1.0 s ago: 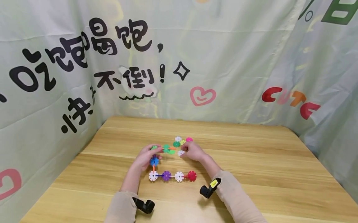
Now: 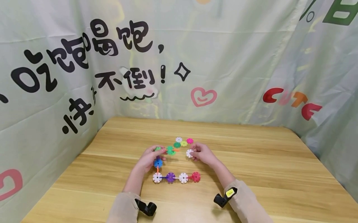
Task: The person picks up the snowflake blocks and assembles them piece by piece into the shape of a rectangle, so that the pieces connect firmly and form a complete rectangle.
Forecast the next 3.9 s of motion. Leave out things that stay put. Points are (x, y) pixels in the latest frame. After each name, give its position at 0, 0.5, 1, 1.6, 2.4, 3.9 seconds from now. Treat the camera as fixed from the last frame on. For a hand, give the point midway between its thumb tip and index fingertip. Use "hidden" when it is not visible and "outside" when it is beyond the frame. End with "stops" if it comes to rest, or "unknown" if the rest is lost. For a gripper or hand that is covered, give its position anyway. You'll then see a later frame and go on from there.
multicolored snowflake block assembly: (158, 164) (160, 164) (163, 164) (164, 164) (166, 166) (169, 178)
left hand: (168, 150) (170, 150) (172, 151) (173, 151) (175, 154) (183, 155)

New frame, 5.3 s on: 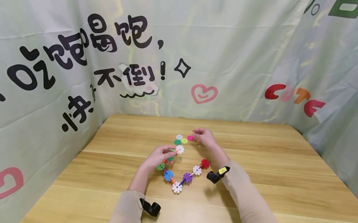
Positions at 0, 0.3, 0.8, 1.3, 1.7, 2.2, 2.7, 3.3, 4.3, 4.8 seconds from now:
pink snowflake block: (190, 138) (190, 138) (190, 138) (194, 140) (196, 142) (196, 144) (192, 145) (190, 147) stops
right hand: (196, 134) (195, 136) (193, 138) (196, 140) (199, 141) (200, 143) (195, 143) (192, 144) stops

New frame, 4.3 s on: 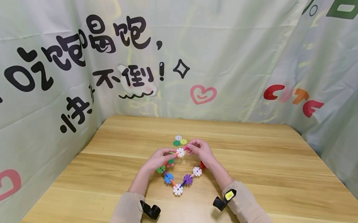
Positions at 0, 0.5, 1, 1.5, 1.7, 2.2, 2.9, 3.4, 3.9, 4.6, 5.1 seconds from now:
multicolored snowflake block assembly: (169, 178) (169, 178) (169, 178) (169, 178) (169, 178) (169, 177) (176, 181) (174, 185) stops
pink snowflake block: (187, 149) (187, 148) (186, 149) (186, 148) (186, 148) (186, 148) (184, 147) (180, 150) stops
right hand: (190, 147) (190, 146) (190, 146) (190, 148) (190, 147) (189, 147) (187, 147) (184, 150) (190, 138) (187, 140) (187, 144)

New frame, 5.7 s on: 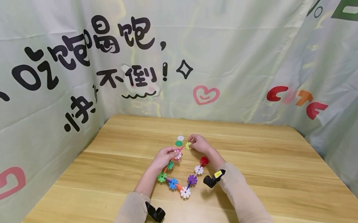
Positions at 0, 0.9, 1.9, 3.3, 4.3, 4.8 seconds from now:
white snowflake block: (178, 155) (178, 155) (177, 156) (176, 161) (171, 158) (169, 158)
pink snowflake block: (181, 149) (181, 149) (180, 151) (178, 155) (173, 153) (171, 152)
yellow snowflake block: (189, 146) (187, 145) (185, 146) (180, 149) (174, 146) (172, 146)
left hand: (183, 152) (183, 152) (183, 152) (181, 150) (176, 148) (174, 147)
right hand: (191, 145) (190, 144) (188, 145) (183, 148) (184, 142) (181, 142)

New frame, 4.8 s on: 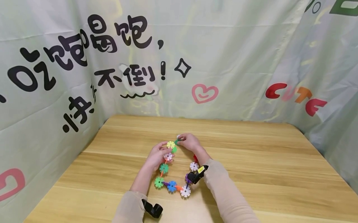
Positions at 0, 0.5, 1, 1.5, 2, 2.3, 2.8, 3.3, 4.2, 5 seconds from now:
dark green snowflake block: (177, 141) (180, 145) (182, 146) (182, 149) (182, 149) (181, 148) stops
right hand: (180, 141) (182, 145) (184, 145) (186, 147) stops

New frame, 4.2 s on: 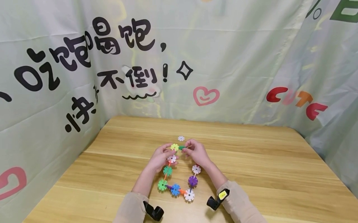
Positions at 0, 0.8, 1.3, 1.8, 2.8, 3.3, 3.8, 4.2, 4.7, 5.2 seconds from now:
white snowflake block: (181, 138) (181, 138) (181, 138) (181, 138) (181, 138) (181, 138) (181, 139) (182, 140) (188, 143) (191, 147)
right hand: (186, 150) (186, 150) (186, 150) (186, 150) (187, 135) (184, 138) (183, 138) (184, 141) (190, 143) (194, 146)

